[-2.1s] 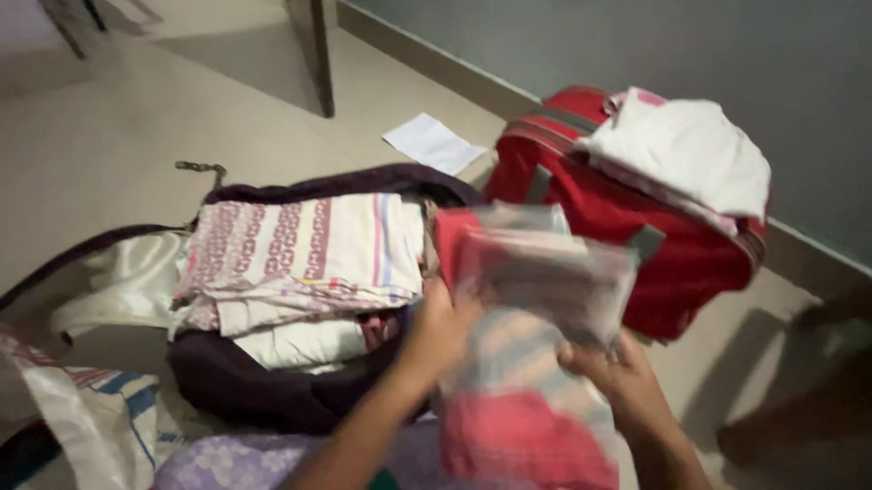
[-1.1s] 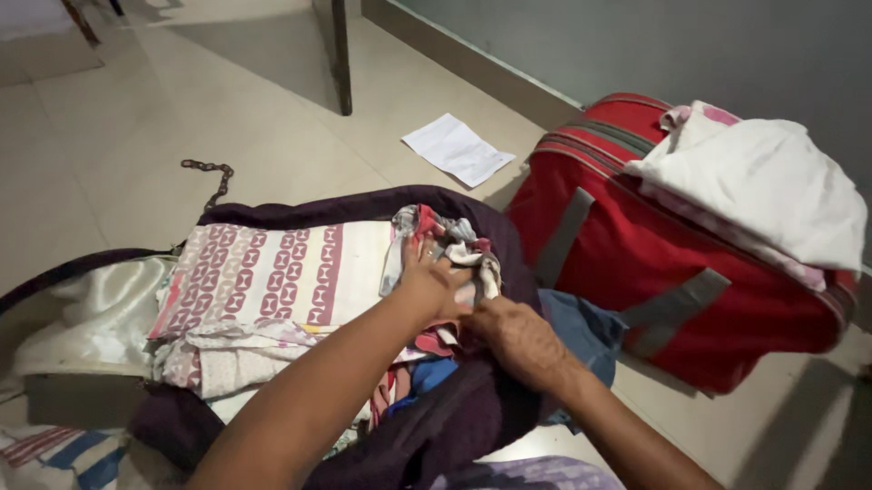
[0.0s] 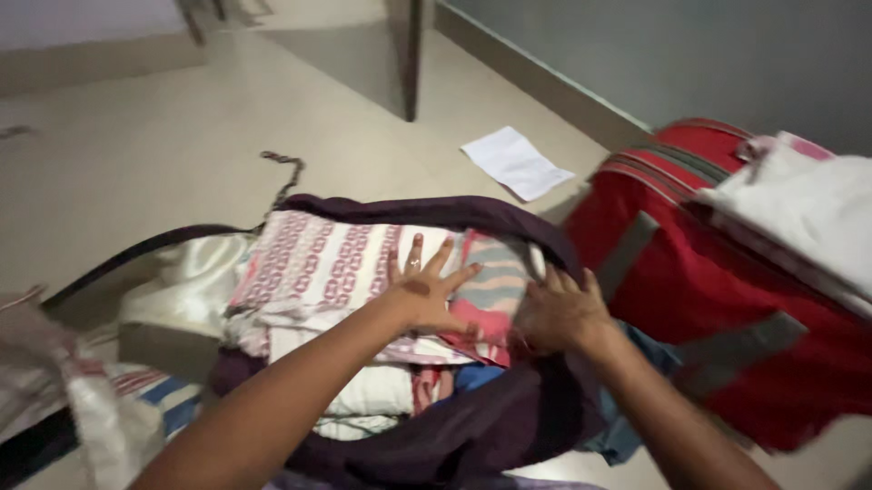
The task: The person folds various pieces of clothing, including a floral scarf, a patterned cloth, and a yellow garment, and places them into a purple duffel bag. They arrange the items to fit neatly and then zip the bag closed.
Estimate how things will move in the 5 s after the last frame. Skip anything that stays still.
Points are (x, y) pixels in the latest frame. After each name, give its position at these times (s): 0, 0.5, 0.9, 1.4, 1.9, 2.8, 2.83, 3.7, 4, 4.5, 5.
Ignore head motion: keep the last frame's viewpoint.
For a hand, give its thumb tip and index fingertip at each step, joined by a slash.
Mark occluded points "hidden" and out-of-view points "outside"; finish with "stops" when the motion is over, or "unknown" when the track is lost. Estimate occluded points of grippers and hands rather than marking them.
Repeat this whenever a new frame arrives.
red and grey patterned cloth: (490, 293) (518, 284) stops
white woven sack: (75, 402) (75, 402) (75, 402) outside outside (20, 383) stops
left hand: (467, 341)/(474, 269) (449, 364)/(459, 277) (265, 414)/(259, 383) outside outside (283, 451)/(239, 389) (303, 459)/(266, 390) (332, 420)/(344, 391) (387, 338)/(354, 322) (390, 312)/(353, 327) (374, 349)/(361, 272)
right hand: (520, 344)/(531, 287) (539, 340)/(546, 319) (225, 426)/(182, 370) outside outside (427, 364)/(418, 330) (442, 357)/(432, 321) (478, 454)/(471, 364) (467, 362)/(498, 335) (487, 334)/(503, 329) (462, 354)/(478, 286)

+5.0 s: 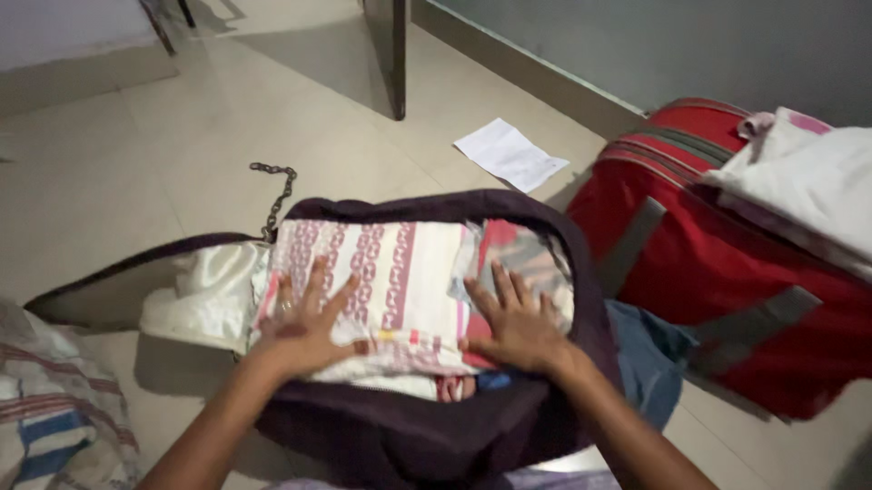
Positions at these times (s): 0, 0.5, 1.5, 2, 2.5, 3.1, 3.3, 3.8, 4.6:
blue cloth: (651, 367) (651, 367) (651, 367) (651, 367) (651, 367) (651, 367) (651, 367) (651, 367) (718, 357)
left hand: (374, 350)/(354, 276) (340, 242)/(335, 227) (357, 250)/(333, 223) (392, 381)/(392, 279) (389, 372)/(373, 291) outside outside (663, 456)/(674, 439) (727, 438)/(645, 360)
right hand: (461, 347)/(471, 280) (449, 264)/(459, 241) (457, 302)/(469, 248) (453, 309)/(480, 241) (486, 324)/(488, 286) outside outside (699, 485)/(726, 465) (720, 402)/(702, 378)

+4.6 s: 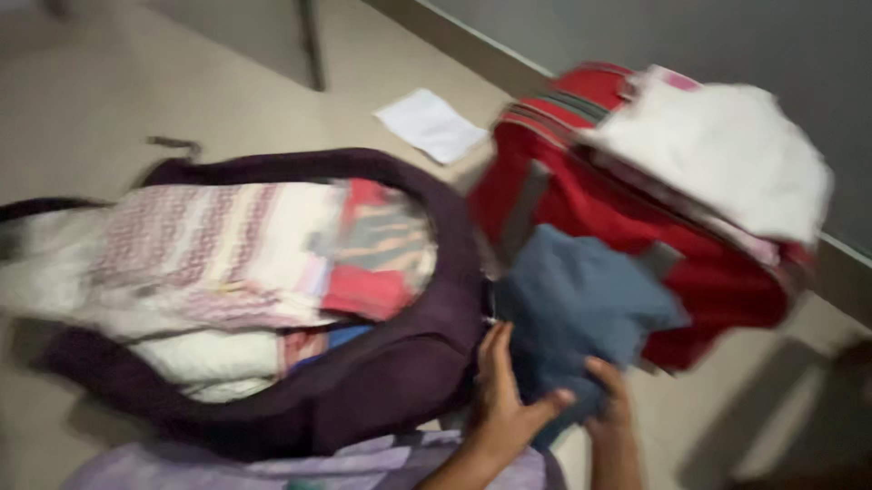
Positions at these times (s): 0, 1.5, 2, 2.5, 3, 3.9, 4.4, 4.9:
purple duffel bag: (272, 299) (269, 315) (273, 314) (281, 308) (243, 325) stops
blue cloth: (579, 320) (281, 299) (180, 322) (172, 326) (121, 328) (121, 328) (121, 328) hidden
folded white and pink clothes: (715, 161) (715, 161) (715, 161) (715, 161) (715, 161) (667, 163) (400, 128) (289, 257)
left hand: (564, 392)/(501, 324) (182, 363)/(151, 342) (189, 324)/(158, 322) (199, 335)/(180, 317) (367, 314)/(357, 288) (575, 236)/(587, 236) (273, 162)/(334, 159) (176, 267)/(175, 229)
right hand: (591, 364)/(584, 343) (233, 363)/(220, 343) (329, 419)/(340, 369) (261, 410)/(268, 351) (437, 305)/(444, 273) (683, 182)/(690, 155) (423, 215)/(368, 132) (272, 259)/(277, 215)

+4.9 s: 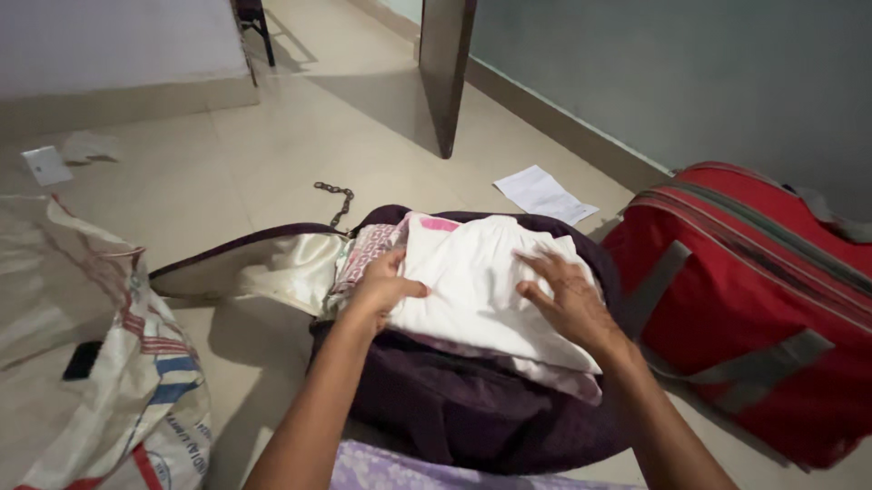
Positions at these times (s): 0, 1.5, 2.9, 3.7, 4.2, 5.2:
purple duffel bag: (470, 347) (470, 347) (509, 367) (512, 345) (515, 355) (473, 338)
folded white and pink clothes: (493, 293) (488, 278) (573, 335) stops
left hand: (425, 287)/(416, 256) (430, 287)/(422, 279) (506, 386)/(470, 373) (313, 335)/(286, 342) (435, 294)/(428, 288) (370, 366)/(360, 356)
right hand: (512, 294)/(511, 259) (492, 345)/(467, 291) (605, 327)/(625, 345) (444, 364)/(429, 312) (501, 287)/(486, 272) (406, 351)/(388, 334)

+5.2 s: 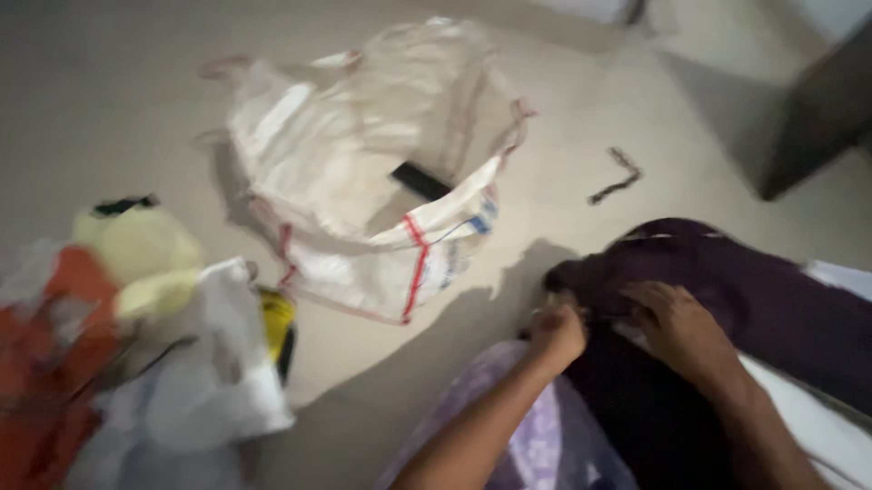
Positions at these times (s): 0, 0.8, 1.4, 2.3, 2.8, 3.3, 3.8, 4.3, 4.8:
purple duffel bag: (715, 354) (663, 319) (766, 375) (776, 385) (782, 370) (788, 374) (795, 368) (775, 358) (778, 362)
left hand: (582, 307)/(578, 294) (565, 301)/(559, 276) (562, 298)/(565, 290) (563, 297)/(564, 288) (615, 243)/(612, 228) (633, 238)/(631, 223) (635, 227)/(650, 214) (647, 228)/(656, 221) (659, 227)/(666, 221)
right hand: (642, 316)/(633, 292) (589, 293)/(583, 286) (635, 274)/(628, 262) (600, 317)/(597, 315) (632, 231)/(637, 229) (643, 221)/(645, 220) (667, 211)/(672, 212) (794, 218)/(798, 222) outside

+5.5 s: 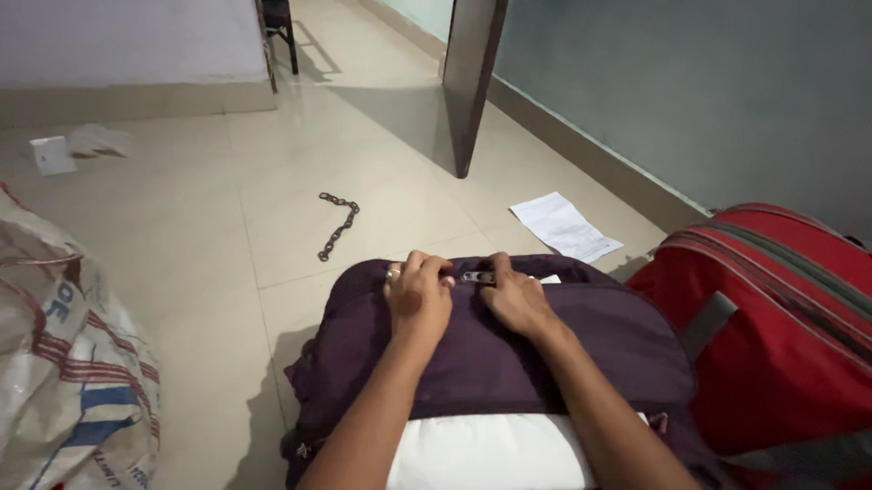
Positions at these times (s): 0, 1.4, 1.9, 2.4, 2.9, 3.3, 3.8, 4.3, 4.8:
purple duffel bag: (497, 374) (488, 381) (452, 371) (470, 360) (504, 415) (541, 448) (508, 448) (504, 429) (492, 408)
left hand: (450, 281)/(448, 268) (445, 287)/(447, 280) (615, 301)/(610, 293) (627, 292)/(626, 298) (636, 316)/(636, 309) outside outside/(502, 467) (514, 479)/(485, 428) (518, 483)/(493, 418)
right hand: (490, 286)/(494, 260) (650, 282)/(652, 284) (635, 304)/(625, 295) (697, 342)/(688, 330) (695, 484)/(698, 480) outside (571, 475)/(585, 444) (550, 436)/(561, 412) (670, 437)/(681, 433)

